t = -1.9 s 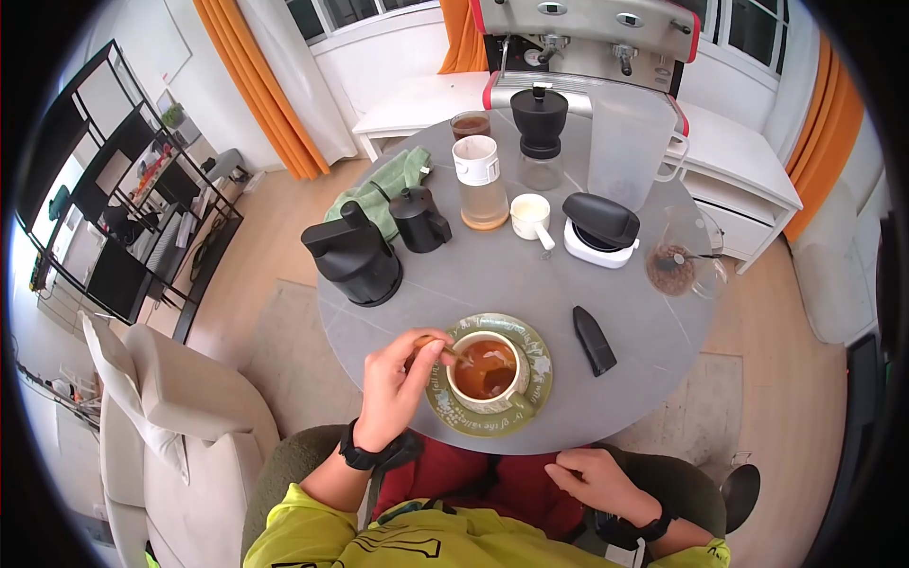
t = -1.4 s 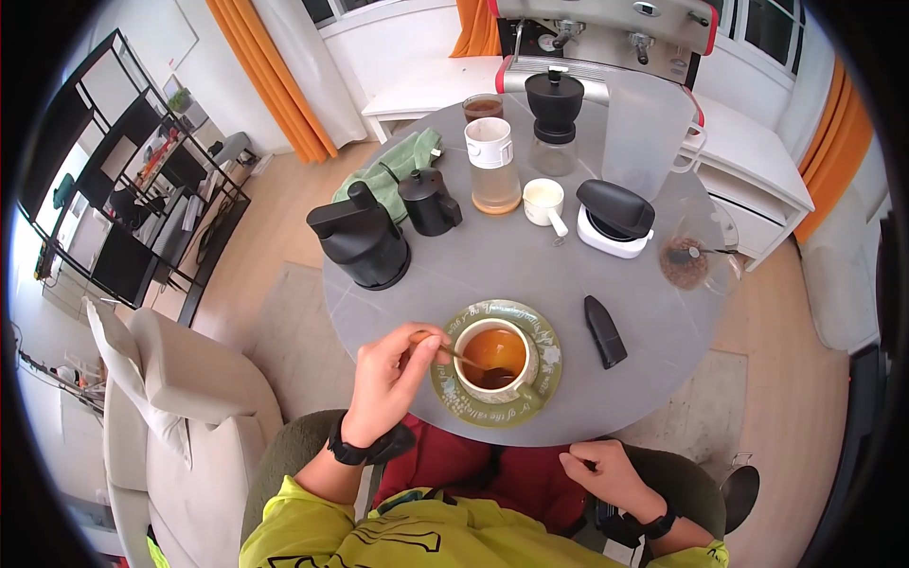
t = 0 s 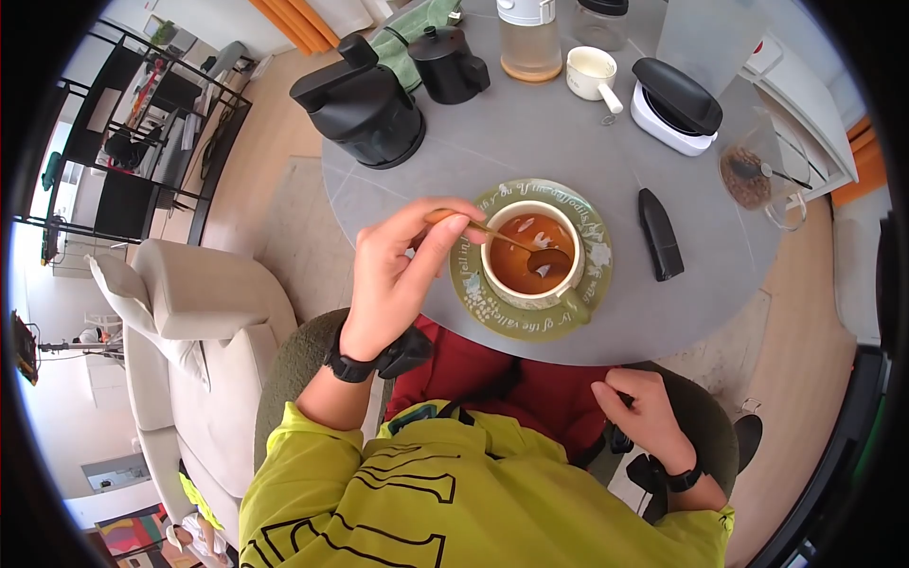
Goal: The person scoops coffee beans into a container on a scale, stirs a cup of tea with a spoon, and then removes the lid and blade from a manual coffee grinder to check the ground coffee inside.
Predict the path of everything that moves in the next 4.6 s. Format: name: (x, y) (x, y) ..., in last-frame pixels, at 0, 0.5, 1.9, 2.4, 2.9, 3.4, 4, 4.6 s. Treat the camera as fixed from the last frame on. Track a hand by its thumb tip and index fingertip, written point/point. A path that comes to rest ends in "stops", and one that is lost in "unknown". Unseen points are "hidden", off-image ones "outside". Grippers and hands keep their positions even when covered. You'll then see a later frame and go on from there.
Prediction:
gold long-handled spoon: (500, 236) (475, 251) (463, 239) (450, 248) (445, 252) (422, 232) (393, 212) (382, 199)
floral tea cup with green handle: (533, 256) (533, 256) (533, 256) (533, 256) (533, 256) (535, 257) (533, 259) (514, 303)
left hand: (459, 221)/(471, 215) (443, 233)/(454, 226) (407, 243)/(426, 231) (389, 247)/(413, 233) (378, 244)/(403, 233) (341, 222)/(368, 213) (312, 204)/(337, 196) (300, 197)/(320, 193)
right hand: (595, 387)/(619, 398) (593, 390)/(617, 400) (592, 389)/(617, 398) (603, 384)/(622, 407) (609, 329)/(607, 320) (570, 317)/(562, 318) (585, 292)/(582, 339) (588, 384)/(601, 392)

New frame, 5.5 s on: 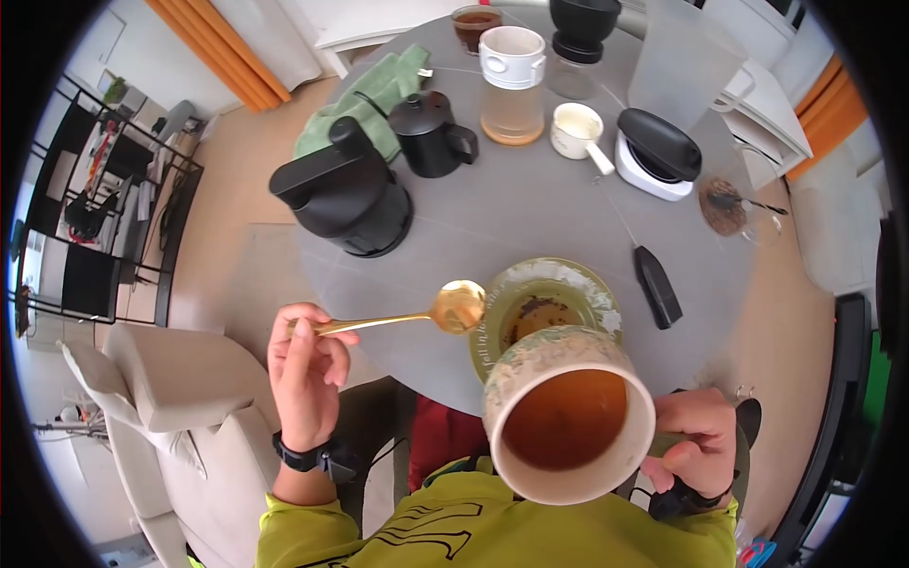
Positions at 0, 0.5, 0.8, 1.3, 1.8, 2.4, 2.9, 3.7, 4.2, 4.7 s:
gold long-handled spoon: (393, 319) (394, 320) (393, 314) (391, 320) (400, 319) (486, 363) (541, 342) (530, 368) (527, 370) (501, 387)
floral tea cup with green handle: (567, 412) (567, 395) (562, 349) (553, 338) stops
left hand: (296, 318)/(318, 314) (287, 320)/(311, 322) (283, 324)/(306, 321) (285, 330)/(310, 328) (297, 335)/(327, 326) (416, 370)/(431, 355) (498, 347)/(513, 333) (499, 361)/(503, 345) (497, 359)/(502, 345) (472, 364)/(473, 354)
right hand: (645, 464)/(644, 453) (652, 438)/(647, 451) (631, 379)/(622, 410) (614, 368)/(601, 399) (605, 378)/(592, 402) (593, 458)/(609, 451) (604, 456)/(619, 453) (608, 441)/(624, 456) stops

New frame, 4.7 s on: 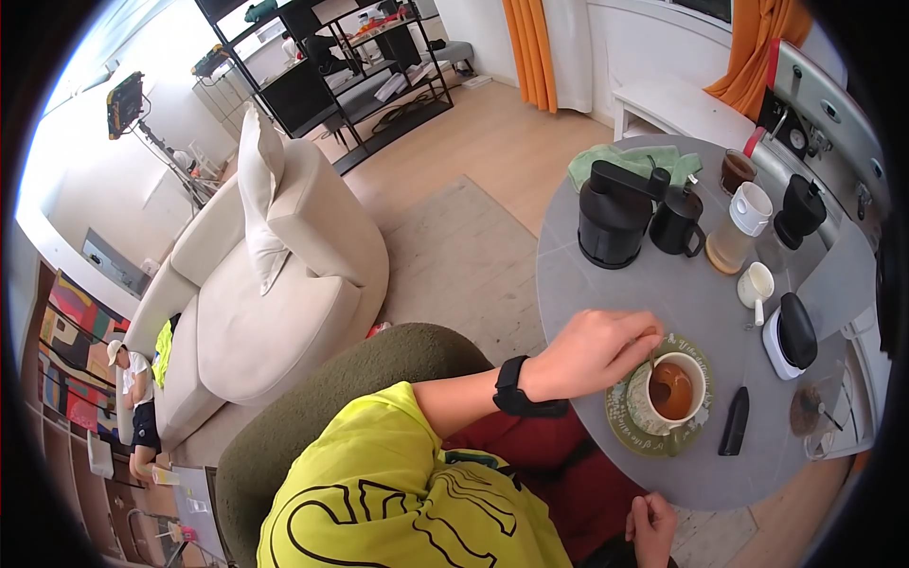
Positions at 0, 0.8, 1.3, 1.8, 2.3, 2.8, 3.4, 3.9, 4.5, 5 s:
gold long-handled spoon: (653, 369) (658, 371) (660, 363) (671, 352) (674, 369) (662, 371) (654, 367) (643, 369) (623, 304) (615, 287)
left hand: (653, 340)/(654, 338) (651, 341)/(656, 344) (649, 337)/(651, 340) (656, 337)/(661, 337) (661, 346)/(667, 348) (647, 343)/(653, 346) (606, 352)/(630, 354) (602, 346)/(619, 349) (578, 263)/(594, 270) (570, 250)/(586, 255)
right hand: (638, 496)/(633, 519) (628, 503)/(629, 517) (632, 504)/(632, 514) (637, 500)/(634, 514) (635, 500)/(633, 514) (633, 500)/(633, 512) (676, 483)/(670, 495) (683, 461)/(683, 459) (681, 432)/(660, 452) (689, 442)/(667, 470)

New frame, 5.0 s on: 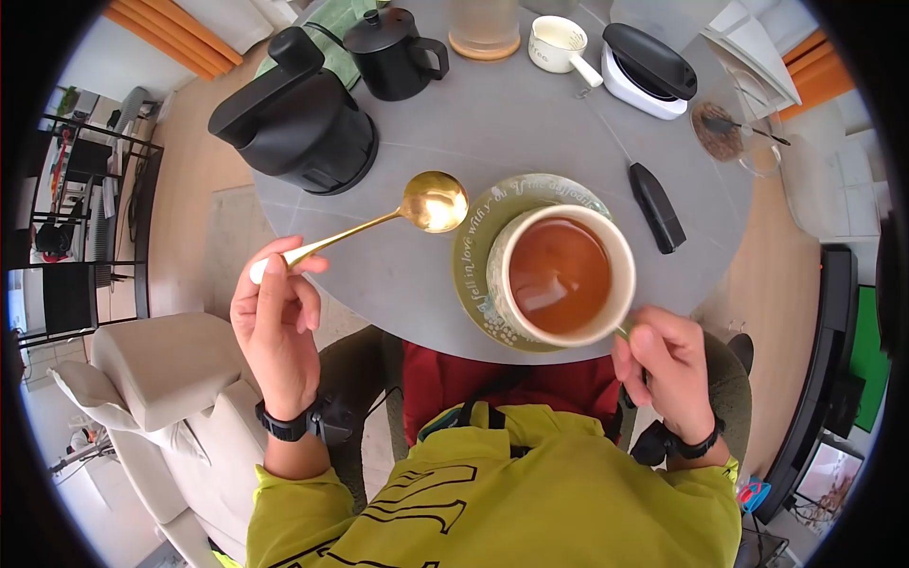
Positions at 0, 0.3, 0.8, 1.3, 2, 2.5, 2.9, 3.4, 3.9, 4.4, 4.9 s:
gold long-handled spoon: (364, 226) (357, 226) (361, 229) (389, 215) (411, 234) (406, 242) (421, 235) (487, 210) (496, 208) (495, 224) (495, 224)
floral tea cup with green handle: (561, 277) (568, 346) (561, 371) (567, 297) (553, 277) (550, 280) (552, 275) stops
left hand: (268, 258)/(294, 235) (266, 257)/(293, 235) (271, 259)/(296, 240) (310, 260)/(326, 236) (338, 268)/(353, 241) (335, 273)/(353, 246) (342, 269)/(359, 244) (419, 223)/(433, 205) (446, 226)/(451, 206) (428, 277)/(403, 254) (456, 358)/(468, 308)
right hand: (630, 325)/(627, 367) (667, 431)/(637, 406) (650, 462)/(635, 415) (659, 340)/(632, 364) (631, 308)/(610, 342) (627, 310)/(607, 342) (619, 312)/(600, 338) (635, 318)/(626, 293) (637, 301)/(632, 272) (634, 309)/(624, 268) (628, 323)/(617, 272)

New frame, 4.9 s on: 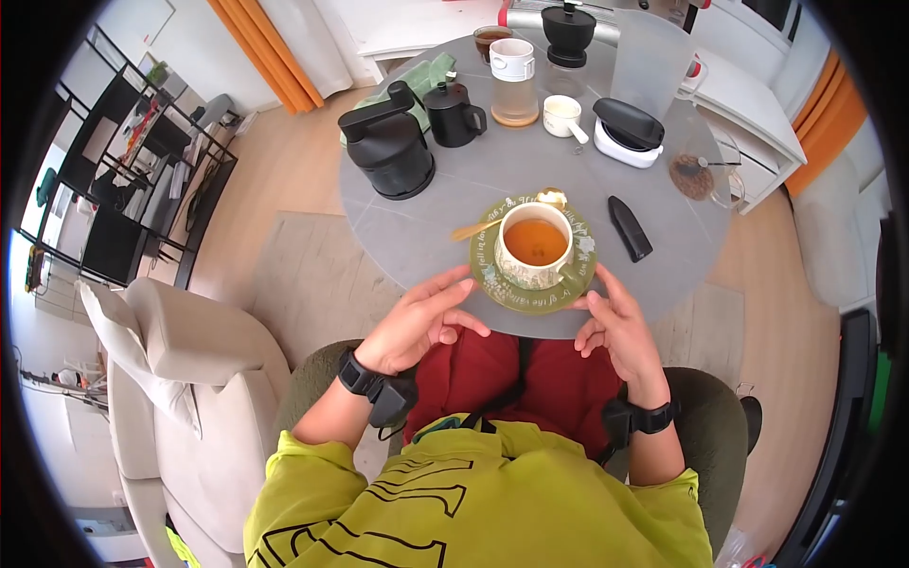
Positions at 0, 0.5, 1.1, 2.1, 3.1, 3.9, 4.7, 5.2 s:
gold long-handled spoon: (500, 220) (501, 178) (492, 143) stops
floral tea cup with green handle: (534, 246) (533, 199) (521, 160) stops
green saucer with white lettering: (533, 256) (532, 209) (521, 173) (515, 166) stops
large black hand-crank coffee grinder: (388, 145) (388, 145) (388, 145) (388, 145) (420, 202) (500, 251) stops
left hand: (460, 283)/(476, 269) (467, 221)/(480, 217) (467, 177)/(476, 178) (376, 198)/(329, 173) (441, 247)/(395, 178) (508, 303)/(466, 202) stops
right hand: (592, 291)/(590, 265) (585, 240)/(582, 222) (568, 193)/(567, 186) (582, 219)/(583, 204) (608, 312)/(600, 288) (540, 264)/(540, 222) (555, 253)/(568, 209) (540, 268)/(549, 222)

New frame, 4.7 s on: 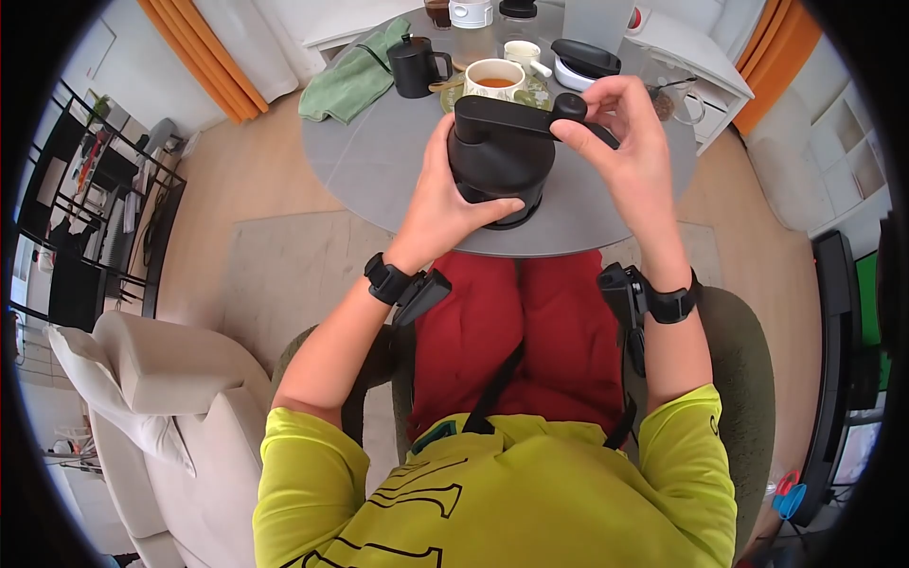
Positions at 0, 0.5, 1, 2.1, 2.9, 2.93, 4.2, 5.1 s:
right hand: (568, 117)/(571, 79) (559, 130)/(559, 87) (576, 117)/(561, 79) (601, 110)/(589, 85) (597, 107)/(589, 78) (597, 112)/(591, 83) (594, 113)/(575, 88) (614, 109)/(594, 86)

